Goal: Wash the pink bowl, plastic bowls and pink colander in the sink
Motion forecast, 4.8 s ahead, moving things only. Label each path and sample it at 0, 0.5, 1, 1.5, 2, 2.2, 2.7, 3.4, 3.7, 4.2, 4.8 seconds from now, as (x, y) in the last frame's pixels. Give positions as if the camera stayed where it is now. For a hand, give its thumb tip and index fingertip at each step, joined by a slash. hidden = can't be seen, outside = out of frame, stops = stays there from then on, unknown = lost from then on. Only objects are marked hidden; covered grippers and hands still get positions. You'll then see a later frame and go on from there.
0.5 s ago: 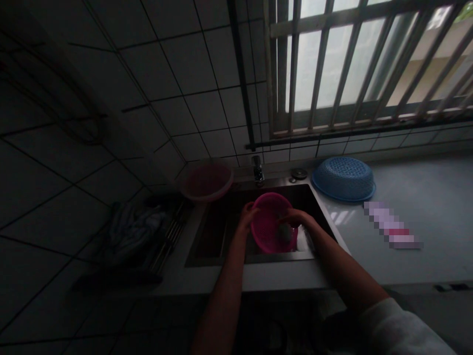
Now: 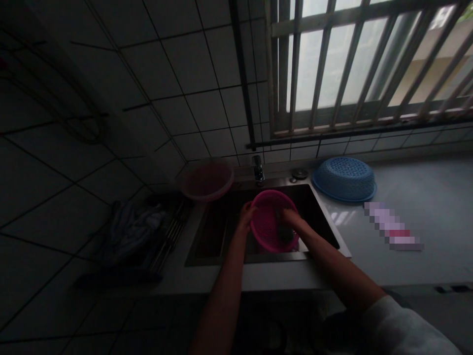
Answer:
pink plastic colander: (274, 221) (273, 218) (280, 213) (284, 219) (282, 213) (285, 219) (283, 218) (281, 217) (281, 217) (282, 219) (284, 218)
steel wool scrubber: (276, 225) (266, 218) (257, 210) (257, 217) (257, 219) (266, 205) (260, 210) (268, 200) (259, 221) (262, 211) (263, 203)
left hand: (258, 209)/(254, 202) (256, 206)/(253, 203) (258, 199)/(262, 201) stops

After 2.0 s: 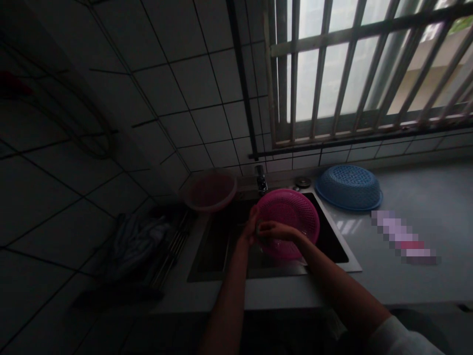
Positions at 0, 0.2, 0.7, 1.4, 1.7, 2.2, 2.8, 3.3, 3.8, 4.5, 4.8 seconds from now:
steel wool scrubber: (262, 231) (271, 215) (264, 221) (273, 210) (263, 232) (266, 221) (268, 214) (268, 215) (268, 215) (262, 236) (277, 210)
right hand: (260, 237)/(260, 234) (267, 213)/(267, 212) (264, 220)/(263, 218) (268, 209)/(269, 207) (260, 235)/(259, 232) (264, 223)/(263, 221) (266, 214)/(266, 214) unknown

